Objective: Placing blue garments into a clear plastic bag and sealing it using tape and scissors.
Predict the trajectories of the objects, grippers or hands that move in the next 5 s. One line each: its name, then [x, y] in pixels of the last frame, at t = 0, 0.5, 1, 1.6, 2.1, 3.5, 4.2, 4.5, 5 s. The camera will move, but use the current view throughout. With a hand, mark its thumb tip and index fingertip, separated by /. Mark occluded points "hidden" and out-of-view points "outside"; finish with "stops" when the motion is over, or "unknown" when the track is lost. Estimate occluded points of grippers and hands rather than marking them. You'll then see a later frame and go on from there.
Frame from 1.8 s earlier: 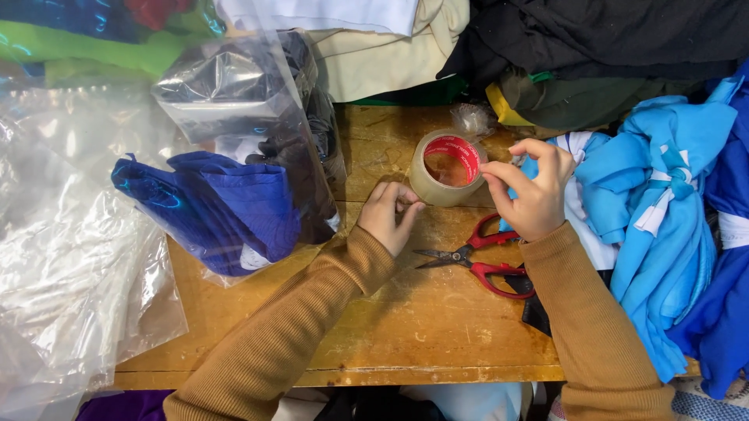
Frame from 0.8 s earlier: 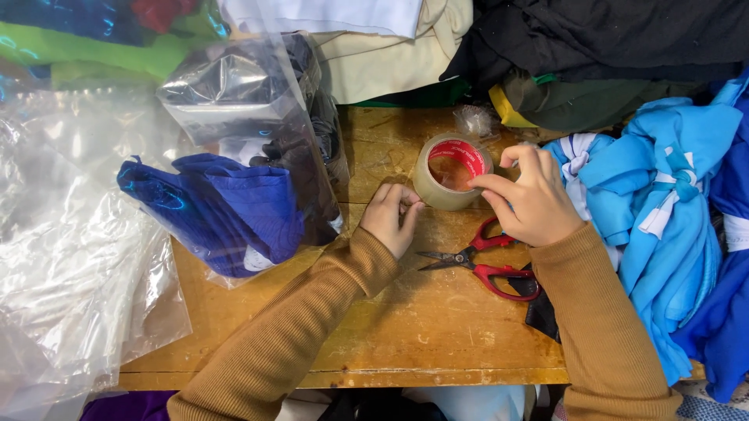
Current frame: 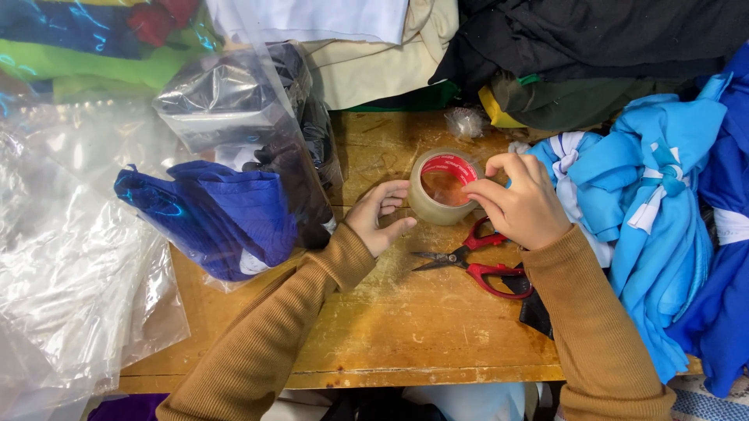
roll of clear tape with red core: [446, 186] [444, 187] [445, 190] [447, 203] [455, 211] [456, 213] [456, 214] [458, 214] [464, 187]
left hand: [418, 220]/[407, 184] [411, 217]/[408, 178] [408, 214]/[409, 181] [406, 210]/[415, 185] [417, 228]/[421, 194] [415, 229]/[424, 197] [414, 225]/[426, 196] [418, 232]/[425, 195] [424, 247]/[425, 207]
right hand: [469, 191]/[471, 191] [464, 198]/[464, 195] [467, 208]/[467, 209] [465, 231]/[471, 223] [464, 227]/[464, 195] [471, 244]/[472, 237] [471, 258]/[472, 240] [475, 265]/[477, 219] [485, 221]/[474, 169]

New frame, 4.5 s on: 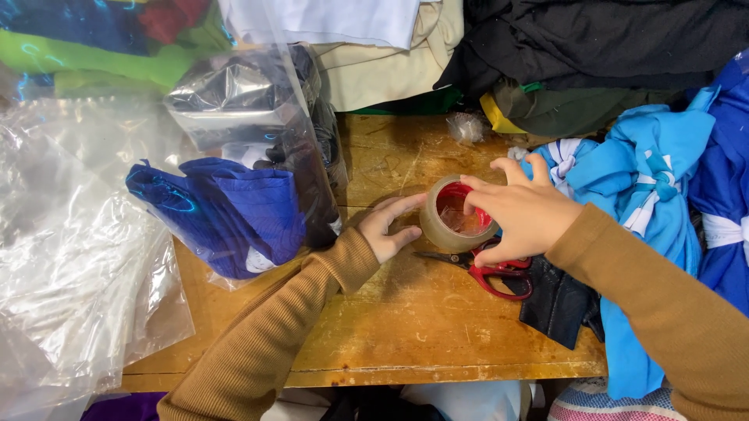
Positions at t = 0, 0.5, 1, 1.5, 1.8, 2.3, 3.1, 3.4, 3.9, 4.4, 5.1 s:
roll of clear tape with red core: [460, 213] [466, 187] [467, 185] [467, 185] [467, 185] [467, 185] [467, 185] [467, 185] [467, 187] [461, 180] [463, 177]
left hand: [421, 230]/[427, 194] [427, 245]/[427, 206] [424, 223]/[418, 221] [437, 248]/[416, 245] [440, 245]/[420, 244] [403, 204]/[398, 197] [418, 221]/[411, 200] [431, 222]/[429, 216] [423, 215]/[418, 212] [412, 210]/[409, 210] [408, 207]/[402, 208]
right hand: [476, 263]/[478, 218] [485, 221]/[475, 170] [493, 189]/[497, 154] [430, 267]/[429, 242] [441, 245]/[443, 246] [429, 229]/[430, 232] [441, 256]/[433, 246] [482, 283]/[484, 257] [446, 238]/[522, 164] [452, 214]/[515, 159] [537, 180]/[506, 155]

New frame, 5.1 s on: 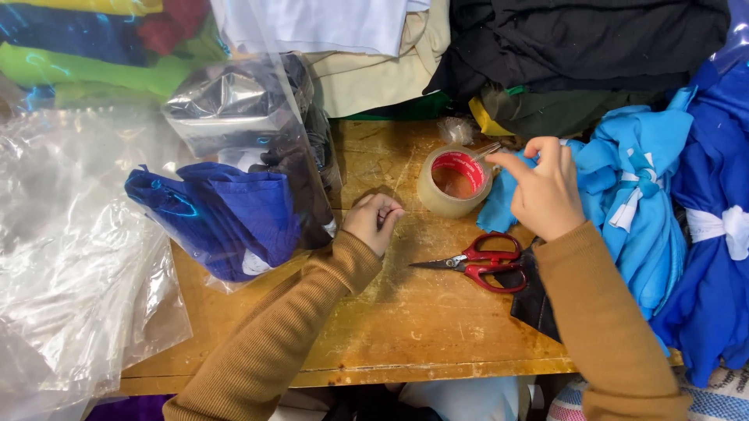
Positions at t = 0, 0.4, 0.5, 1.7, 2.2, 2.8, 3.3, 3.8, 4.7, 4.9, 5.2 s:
red-handled scissors: [472, 263] [472, 263] [472, 263] [471, 266] [464, 206] [430, 191] [426, 190] [426, 193] [434, 185] [441, 187] [477, 262]
right hand: [527, 183]/[497, 159] [512, 169]/[486, 166] [512, 169]/[488, 168] [500, 280]/[495, 255] [490, 215]/[482, 174] [451, 200]/[436, 158] [446, 197]/[432, 160] [444, 191]/[431, 165] [456, 202]/[443, 154] [469, 205]/[466, 154] [489, 284]/[499, 236]

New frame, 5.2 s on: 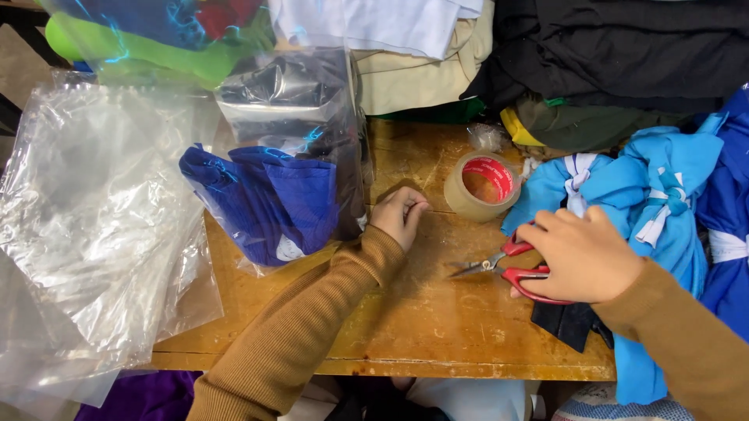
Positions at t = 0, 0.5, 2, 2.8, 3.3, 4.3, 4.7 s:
left hand: [424, 204]/[423, 207] [437, 208]/[433, 207] [462, 226]/[452, 180] [462, 227]/[454, 179] [454, 227]/[453, 185] [454, 222]/[447, 218] [443, 220]/[440, 215]
right hand: [513, 287]/[524, 241] [476, 235]/[477, 200] [476, 167]/[478, 172] [470, 181]/[463, 159] [452, 150]/[467, 144] [514, 264]/[510, 244] [492, 226]/[543, 182]

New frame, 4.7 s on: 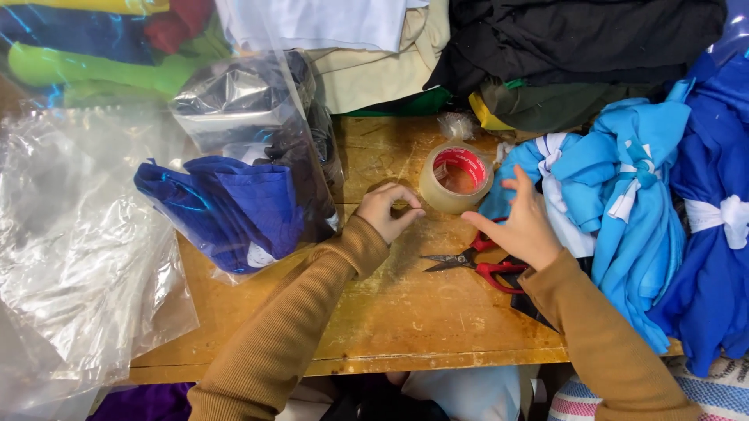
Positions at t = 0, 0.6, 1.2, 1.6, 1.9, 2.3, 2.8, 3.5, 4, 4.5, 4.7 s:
red-handled scissors: [481, 260] [481, 260] [481, 260] [479, 256] [480, 258] [476, 232] [424, 188] [417, 192] [418, 193] [422, 193] [424, 195]
left hand: [420, 213]/[415, 208] [413, 208]/[407, 209] [400, 213]/[394, 214] [398, 209]/[389, 194] [399, 211]/[396, 212] stops
right hand: [467, 215]/[515, 166] [447, 212]/[486, 146] [460, 211]/[495, 137] [482, 273]/[485, 236] [503, 281]/[491, 237] [503, 251]/[501, 221] [438, 185]/[431, 180] [423, 178]/[426, 181] [426, 176]/[430, 179] [434, 182]/[427, 175] [446, 191]/[428, 171]

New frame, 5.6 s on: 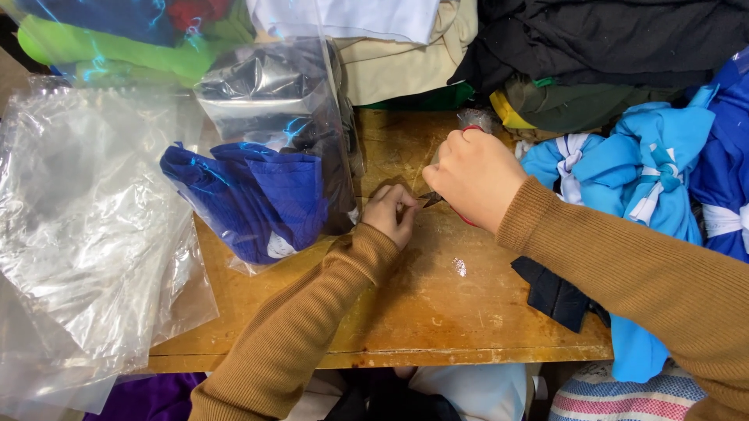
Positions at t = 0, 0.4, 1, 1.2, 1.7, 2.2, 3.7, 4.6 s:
red-handled scissors: [446, 188] [447, 188] [448, 189] [450, 189] [469, 188] [474, 202] hidden [473, 237]
right hand: [455, 178]/[450, 171] [454, 175]/[451, 171] [453, 170]/[458, 175] [459, 175]/[456, 169] [494, 201]/[476, 164] [493, 215]/[486, 183] [443, 191]/[451, 198] [482, 234]/[484, 233]

